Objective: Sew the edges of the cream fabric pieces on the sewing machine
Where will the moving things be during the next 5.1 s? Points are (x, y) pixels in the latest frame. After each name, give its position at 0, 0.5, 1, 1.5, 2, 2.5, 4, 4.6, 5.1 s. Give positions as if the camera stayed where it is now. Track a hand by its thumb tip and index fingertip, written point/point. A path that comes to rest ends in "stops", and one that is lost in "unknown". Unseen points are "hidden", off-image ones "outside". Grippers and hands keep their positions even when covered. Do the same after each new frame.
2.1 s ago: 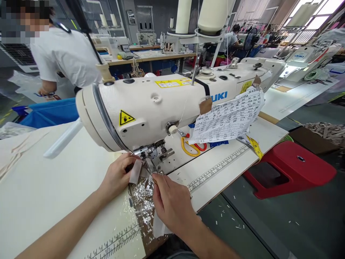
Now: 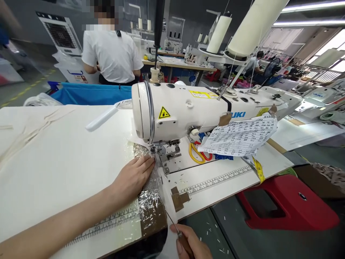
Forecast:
sheer cream fabric piece: (167, 198) (168, 202) (166, 212) (161, 209) (157, 203) (154, 197) (147, 178) stops
wooden-handled awl: hidden hidden hidden (176, 200) (170, 189) (166, 183) (160, 170) (158, 169) (158, 167)
left hand: (142, 172)/(156, 164) (139, 168)/(156, 160) (143, 163)/(156, 160) (144, 162)/(155, 159) (145, 163)/(154, 158) (147, 167)/(153, 161) (149, 153)/(150, 157) (150, 153)/(149, 157) (145, 157)/(150, 155)

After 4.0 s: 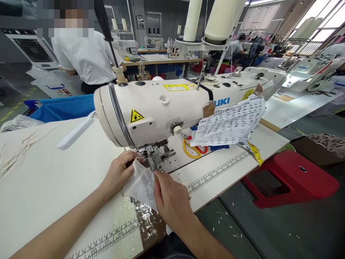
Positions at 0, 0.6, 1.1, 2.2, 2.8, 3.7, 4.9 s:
wooden-handled awl: (154, 175) (152, 173) (152, 171) (153, 170) (152, 169) (151, 168) (153, 174)

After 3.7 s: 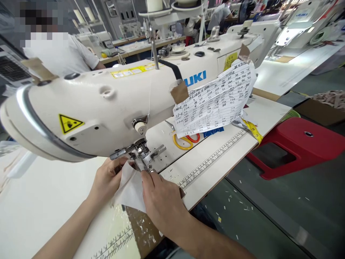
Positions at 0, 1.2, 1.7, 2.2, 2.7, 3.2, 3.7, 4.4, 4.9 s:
sheer cream fabric piece: (130, 189) (133, 194) (147, 217) (150, 214) (147, 213) (148, 208) (142, 195) (138, 198) (143, 189)
wooden-handled awl: (140, 170) (143, 177) (148, 188) (153, 200) (159, 215) (155, 209) (148, 199) (149, 204) (175, 191)
left hand: (128, 165)/(129, 165) (122, 169)/(135, 168) (129, 178)/(138, 168) (129, 181)/(139, 167) (133, 183)/(138, 167) (136, 193)/(144, 175) (134, 185)/(139, 169) (136, 186)/(141, 172) (142, 188)/(143, 172)

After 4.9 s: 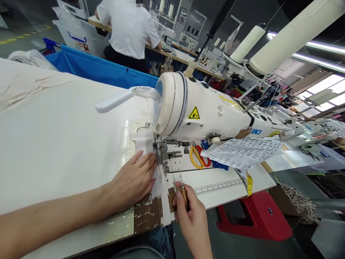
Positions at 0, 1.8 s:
sheer cream fabric piece: (154, 176) (144, 138)
wooden-handled awl: (184, 194) (166, 193)
left hand: (155, 175)/(158, 162) (149, 169)/(156, 157)
right hand: (179, 190)/(172, 185) (160, 187)/(153, 183)

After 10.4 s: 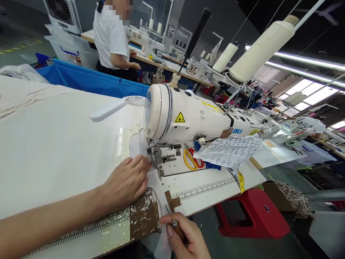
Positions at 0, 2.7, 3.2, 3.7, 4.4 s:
sheer cream fabric piece: (154, 181) (140, 143) (139, 142) (144, 170) (147, 168)
left hand: (146, 175)/(150, 166) (144, 174)/(152, 164) (144, 157)/(146, 160) (143, 156)/(144, 158) (147, 156)/(143, 159)

